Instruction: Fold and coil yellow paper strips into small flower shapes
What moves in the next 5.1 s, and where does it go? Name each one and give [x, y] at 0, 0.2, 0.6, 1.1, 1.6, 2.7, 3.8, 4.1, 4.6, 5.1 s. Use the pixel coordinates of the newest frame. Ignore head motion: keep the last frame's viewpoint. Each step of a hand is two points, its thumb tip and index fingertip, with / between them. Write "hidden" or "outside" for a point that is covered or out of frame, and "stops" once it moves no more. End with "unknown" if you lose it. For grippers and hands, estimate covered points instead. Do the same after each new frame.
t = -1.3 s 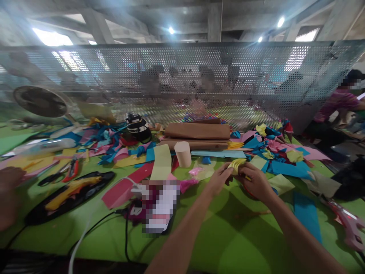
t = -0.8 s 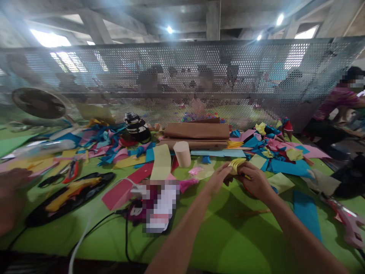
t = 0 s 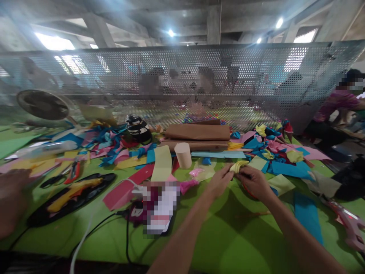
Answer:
right hand: [236, 175]/[237, 179] [235, 175]/[238, 181] [235, 176]/[235, 181] [236, 177]/[235, 181] [234, 177]/[234, 183] [237, 176]/[239, 182] [235, 174]/[234, 179] [235, 174]/[236, 178] [236, 173]/[236, 172] [234, 174]/[237, 178]

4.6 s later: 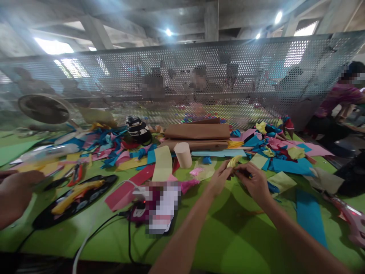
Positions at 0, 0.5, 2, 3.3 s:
right hand: [236, 172]/[236, 171] [234, 173]/[237, 177] stops

